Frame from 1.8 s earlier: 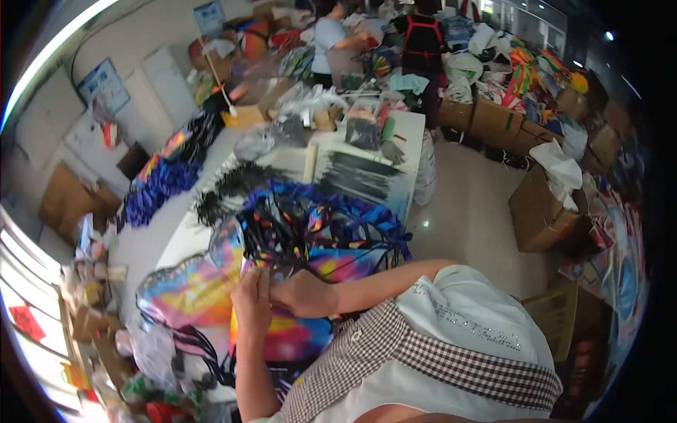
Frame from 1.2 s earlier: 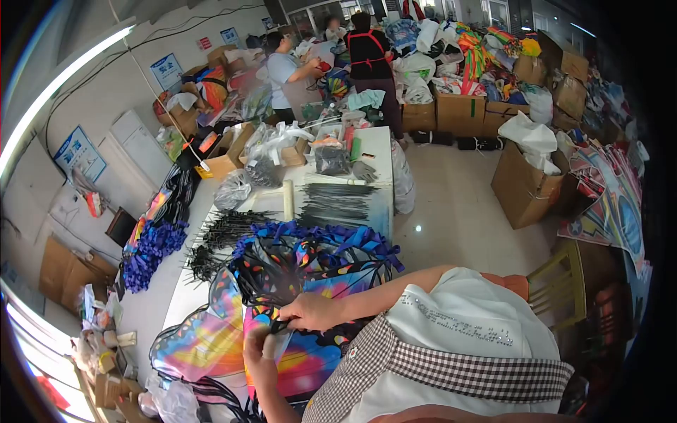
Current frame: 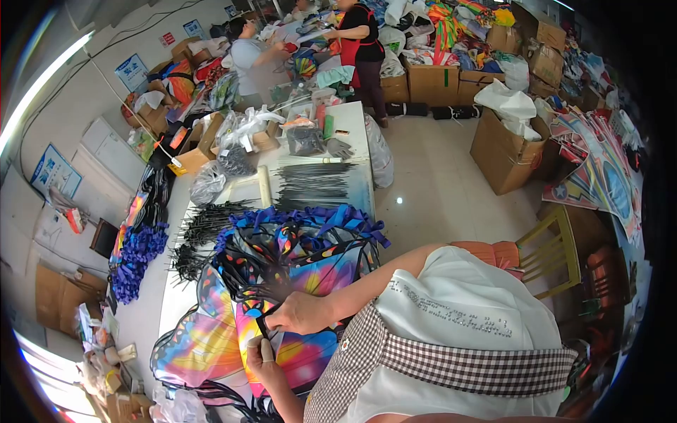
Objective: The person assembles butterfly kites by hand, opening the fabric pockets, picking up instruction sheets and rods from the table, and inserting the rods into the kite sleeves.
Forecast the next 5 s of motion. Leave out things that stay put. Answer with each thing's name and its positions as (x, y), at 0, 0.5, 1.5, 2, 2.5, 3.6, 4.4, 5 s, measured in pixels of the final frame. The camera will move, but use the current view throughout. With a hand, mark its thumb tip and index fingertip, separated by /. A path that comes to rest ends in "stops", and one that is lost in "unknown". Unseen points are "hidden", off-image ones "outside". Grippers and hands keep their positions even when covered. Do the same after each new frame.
colorful butterfly kite: (252, 328) (263, 322) (267, 319) (258, 304) (251, 323) (248, 310) (246, 326) (261, 298)
blue and white instruction sheets: (314, 35) (314, 35) (314, 35) (348, 75) (345, 85) (351, 110) (354, 122) (354, 122)
thin black rod: hidden hidden hidden hidden hidden hidden (331, 150) (298, 262)
left hand: (265, 340)/(268, 340) (277, 338)/(277, 339) (282, 334)/(283, 334) (266, 335)/(261, 316) (295, 346)/(284, 344) (273, 317)/(270, 326) (289, 335)/(286, 343) (296, 332)/(296, 334)
right hand: (280, 331)/(280, 324) (290, 329)/(283, 320) (381, 147)/(382, 151) (356, 133)/(357, 140) (354, 132)/(356, 131) (360, 135)/(361, 137) (346, 145)/(346, 144) (316, 259)/(302, 249)

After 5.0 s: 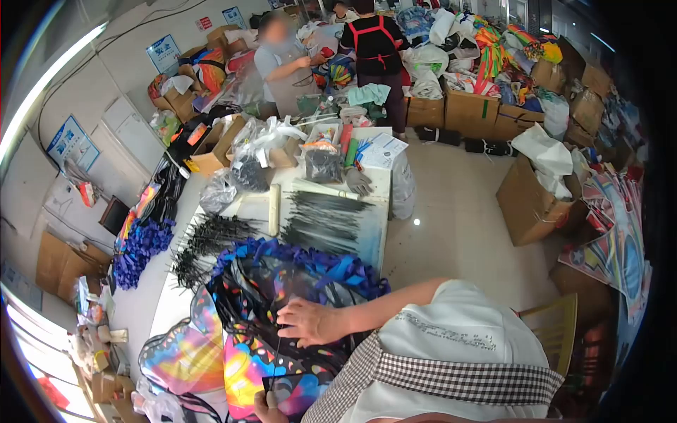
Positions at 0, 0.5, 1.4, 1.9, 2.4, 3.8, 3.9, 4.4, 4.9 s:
colorful butterfly kite: (243, 354) (229, 379) (214, 386) (216, 379) (221, 388) stops
thin black rod: (279, 344) (264, 379) (227, 366) (240, 384) (239, 382) (236, 390) stops
left hand: (271, 392)/(271, 391) (257, 404)/(253, 401) (231, 388)/(230, 383) (244, 393)/(240, 388) (227, 397)/(226, 391) (227, 401)/(227, 398) stops
right hand: (298, 342)/(285, 332) (288, 376)/(288, 372) (240, 354)/(240, 352) (252, 380)/(247, 379) (255, 372)/(255, 373) (249, 377)/(247, 379) (248, 378)/(247, 380) (239, 375)/(236, 376) (242, 387)/(245, 385)

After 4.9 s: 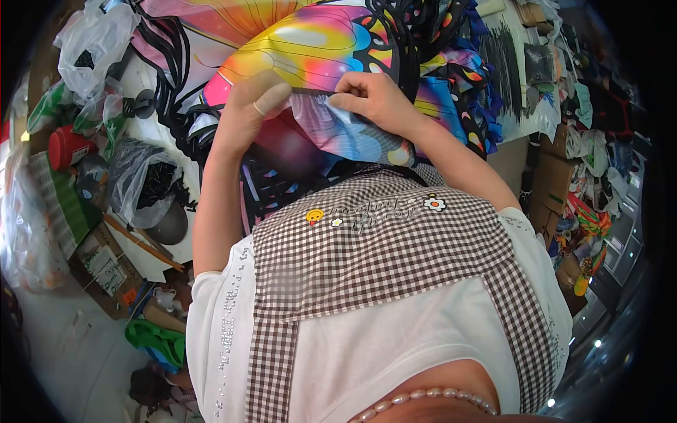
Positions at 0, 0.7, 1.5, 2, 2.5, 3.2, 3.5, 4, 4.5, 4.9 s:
colorful butterfly kite: (301, 66) (262, 92) (260, 103) (264, 97) (265, 90) (275, 70) (282, 63) (284, 63) (284, 60) (325, 20)
thin black rod: (314, 92) (258, 95) (253, 111) (253, 119) (254, 113) (281, 85) (287, 84) (289, 87) (292, 88) (291, 79)
left hand: (284, 93)/(283, 96) (256, 97)/(258, 91) (177, 181)/(174, 183) (217, 140)/(206, 140) (215, 134)/(204, 137) (252, 96)/(251, 81) (243, 88)/(248, 80) (254, 89)/(251, 79) (253, 85)/(245, 76) (260, 97)/(250, 89)
right hand: (338, 100)/(339, 101) (310, 96)/(283, 84) (331, 121)/(304, 109) (325, 124)/(294, 115) (326, 121)/(298, 111) (325, 102)/(302, 85) (342, 103)/(319, 86) (351, 104)/(324, 88) (346, 109)/(319, 89) (365, 87)/(329, 80)

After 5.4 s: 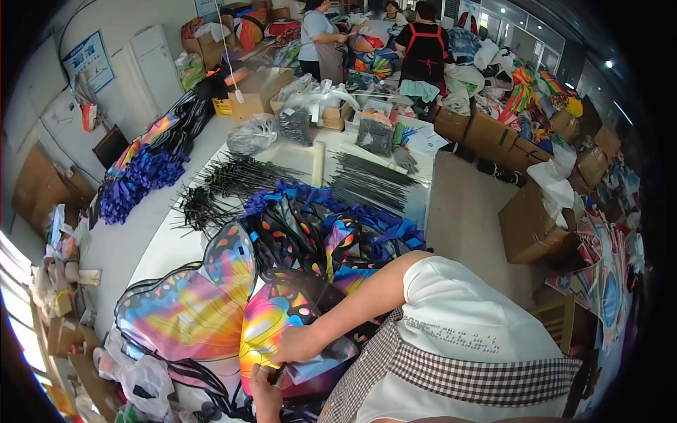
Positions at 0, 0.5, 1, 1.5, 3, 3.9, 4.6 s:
colorful butterfly kite: (259, 323) (266, 320) (269, 322) (280, 329) (267, 328) (264, 331) (261, 328)
thin black rod: (280, 367) (291, 340) (294, 315) (308, 300) (289, 303) (298, 318) (282, 300)
left hand: (282, 377)/(274, 375) (266, 381)/(263, 374) (296, 341)/(290, 341) (314, 314)/(311, 313) (289, 320)/(286, 320) (296, 328)/(296, 330) (282, 317)/(281, 312)
right hand: (291, 362)/(280, 362) (307, 316)/(310, 307) (282, 263)/(280, 262) (279, 267)/(272, 273) (288, 291)/(297, 292) (298, 304)/(296, 301) (295, 289)/(287, 283)

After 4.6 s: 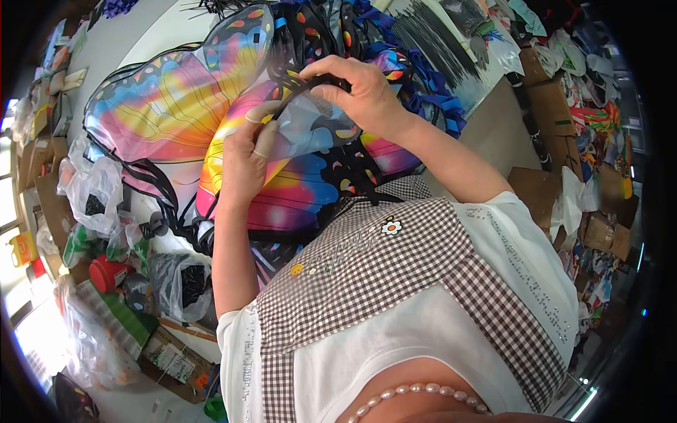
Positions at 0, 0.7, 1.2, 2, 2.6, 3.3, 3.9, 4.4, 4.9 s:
colorful butterfly kite: (241, 132) (241, 132) (239, 130) (244, 121) (244, 127) (239, 129) (230, 126) (229, 121) (218, 127)
thin black rod: (288, 100) (286, 100) (270, 122) (267, 143) (244, 164) (244, 139) (245, 119) (257, 114) (241, 94)
left hand: (277, 124)/(277, 118) (272, 123)/(278, 120) (255, 142)/(256, 140) (255, 156)/(250, 166) (210, 211)/(204, 199) (209, 200)/(205, 197) (218, 189)/(217, 186) (229, 183)/(222, 194) (217, 182)/(208, 185)
right hand: (314, 91)/(308, 79) (297, 104)/(293, 81) (281, 111)/(284, 107) (290, 134)/(294, 125) (285, 134)/(289, 121) (228, 170)/(230, 162) (231, 164)/(231, 159) (248, 157)/(246, 151) (244, 132)/(243, 129)

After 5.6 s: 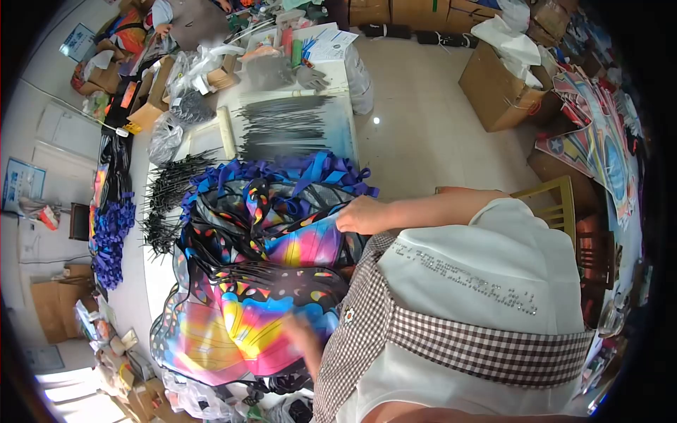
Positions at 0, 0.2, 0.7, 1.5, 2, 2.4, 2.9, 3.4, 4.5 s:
colorful butterfly kite: (245, 317) (250, 312) (244, 312) (232, 319) (232, 319) (232, 319) (232, 319) (232, 319) hidden
blue and white instruction sheets: (329, 44) (329, 44) (329, 44) (328, 43) (332, 20) (316, 31) (302, 44) (298, 60) (309, 63)
left hand: (306, 317)/(290, 311) (341, 313)/(327, 307) (296, 239)/(289, 234) (329, 107)/(328, 103) (297, 48)/(305, 55) (305, 28)/(300, 31) (297, 48)/(283, 41) (274, 79)/(278, 80) (305, 79)/(298, 73)
right hand: (342, 233)/(345, 229) (352, 209)/(356, 207) (360, 70)/(364, 79) (332, 41)/(334, 44) (351, 13)/(343, 16) (341, 25)/(324, 28) (325, 37)/(303, 39) (322, 44)/(304, 41) (326, 51)/(317, 49)

